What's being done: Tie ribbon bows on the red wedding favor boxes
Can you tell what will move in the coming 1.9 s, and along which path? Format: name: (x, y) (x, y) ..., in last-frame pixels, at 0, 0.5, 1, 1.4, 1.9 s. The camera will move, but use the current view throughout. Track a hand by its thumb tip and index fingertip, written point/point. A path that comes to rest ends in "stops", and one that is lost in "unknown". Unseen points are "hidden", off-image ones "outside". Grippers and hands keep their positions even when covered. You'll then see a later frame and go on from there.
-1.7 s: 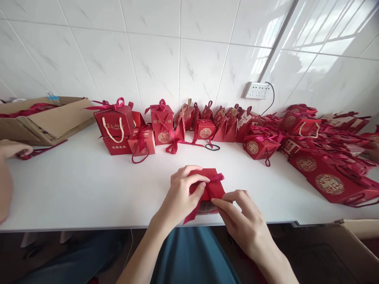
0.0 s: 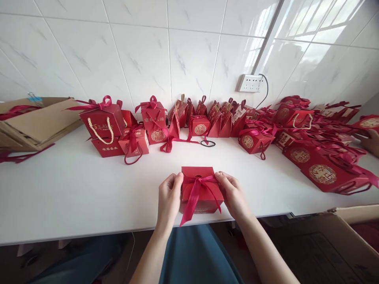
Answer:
red favor box with ribbon bow: (200, 189) (201, 189) (224, 192) (246, 200) (277, 207)
left hand: (181, 172)/(175, 190) (186, 174)/(180, 189) (201, 193)/(203, 194) (266, 241)/(294, 252) (219, 181)/(219, 179)
right hand: (217, 171)/(220, 186) (209, 208)/(213, 163) (227, 210)/(255, 172) (241, 219)/(290, 184) (276, 225)/(340, 197)

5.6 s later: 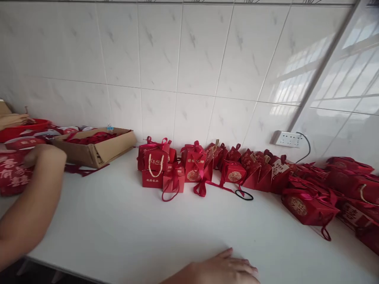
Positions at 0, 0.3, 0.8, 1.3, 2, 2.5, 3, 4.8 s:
red favor box with ribbon and gold rope handles: (156, 160) (156, 160) (152, 155) (220, 181) (239, 213) (239, 213) (238, 214) (227, 215)
left hand: outside (176, 187)/(169, 175) (165, 163)/(142, 149) (225, 200)/(208, 174) (217, 179)/(218, 180) (223, 196)/(219, 186) (233, 215)/(242, 212) (201, 179)/(194, 172)

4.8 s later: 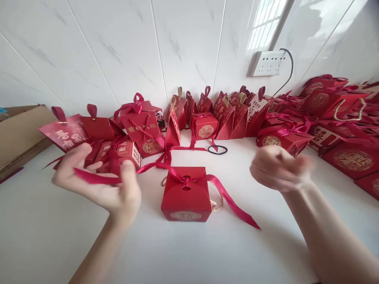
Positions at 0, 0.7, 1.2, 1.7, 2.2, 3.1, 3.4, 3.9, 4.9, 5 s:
red favor box with ribbon and gold rope handles: (187, 196) (188, 209) (190, 212) (184, 219) (186, 215) (196, 238) (196, 240) (197, 242) (194, 269) (191, 278)
left hand: (128, 165)/(104, 159) (180, 189)/(185, 191) (181, 206)/(179, 214) (177, 196)/(175, 204) (178, 189)/(173, 194) (184, 217)/(186, 207) (183, 214)/(188, 207) (184, 218)/(192, 218) (159, 189)/(161, 184) (144, 184)/(144, 179)

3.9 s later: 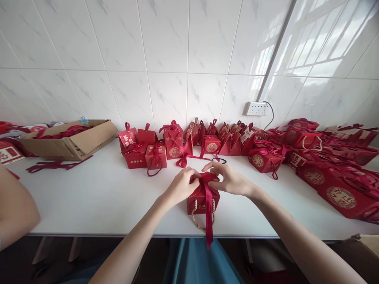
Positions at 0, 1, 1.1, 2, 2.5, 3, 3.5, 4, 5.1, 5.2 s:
red favor box with ribbon and gold rope handles: (203, 196) (202, 198) (201, 197) (203, 196) (206, 172) (201, 154) (203, 149) (206, 145) (209, 148) (209, 149)
left hand: (197, 179)/(201, 181) (188, 161)/(189, 160) (184, 156)/(183, 155) (177, 135)/(178, 141) (193, 123)/(189, 133) (193, 123)/(196, 122) (196, 122)/(200, 119) (202, 125)/(206, 116) (212, 128)/(208, 115) (214, 127)/(213, 121)
right hand: (209, 184)/(203, 175) (215, 166)/(217, 175) (220, 163)/(220, 171) (238, 146)/(230, 170) (231, 131)/(227, 153) (200, 122)/(207, 143) (226, 118)/(228, 132) (214, 116)/(212, 124) (210, 117)/(213, 116) (210, 117)/(213, 113)

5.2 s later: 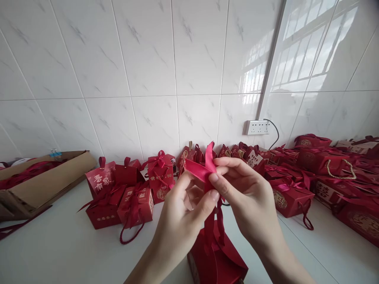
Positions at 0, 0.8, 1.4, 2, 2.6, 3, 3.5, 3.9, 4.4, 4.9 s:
red favor box with ribbon and gold rope handles: (217, 257) (217, 258) (195, 260) (195, 263) (196, 263) (197, 263) (197, 264) (196, 264) (197, 265) (206, 266)
left hand: (219, 188)/(216, 170) (206, 178)/(209, 183) (192, 170)/(196, 180) (197, 176)/(201, 184) (193, 175)/(197, 182) (191, 175)/(193, 183) (189, 177)/(192, 186) (186, 173)/(190, 180) (193, 172)/(202, 180) (199, 176)/(206, 182)
right hand: (211, 173)/(214, 163) (209, 181)/(211, 185) (210, 196)/(201, 199) (204, 197)/(198, 187) (207, 193)/(201, 186) (207, 192)/(200, 189) (202, 195)/(196, 191) (204, 197)/(195, 185) (211, 178)/(209, 180) (217, 174)/(218, 171)

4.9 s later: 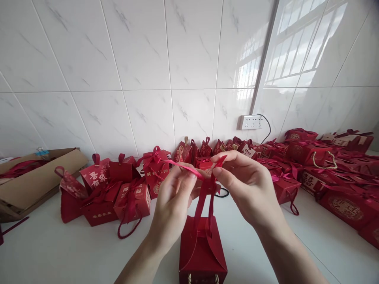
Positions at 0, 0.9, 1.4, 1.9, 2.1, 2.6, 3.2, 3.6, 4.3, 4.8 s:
red favor box with ribbon and gold rope handles: (203, 252) (206, 255) (205, 254) (202, 255) (201, 255) (203, 255) (202, 254) (202, 255) (201, 258) (202, 269)
left hand: (195, 169)/(202, 174) (211, 179)/(209, 180) (218, 184)/(217, 185) (211, 180)/(210, 183) (213, 180)/(211, 180) (210, 179)/(209, 181) (206, 180)/(203, 184) (209, 179)/(207, 187) (200, 176)/(202, 174) (171, 190)/(162, 210)
right hand: (213, 166)/(213, 164) (217, 164)/(219, 166) (224, 165)/(223, 164) (232, 167)/(222, 155) (206, 191)/(214, 178) (212, 171)/(217, 182) (213, 171)/(214, 182) (212, 171)/(215, 181) (216, 170)/(219, 180) (256, 194)/(258, 207)

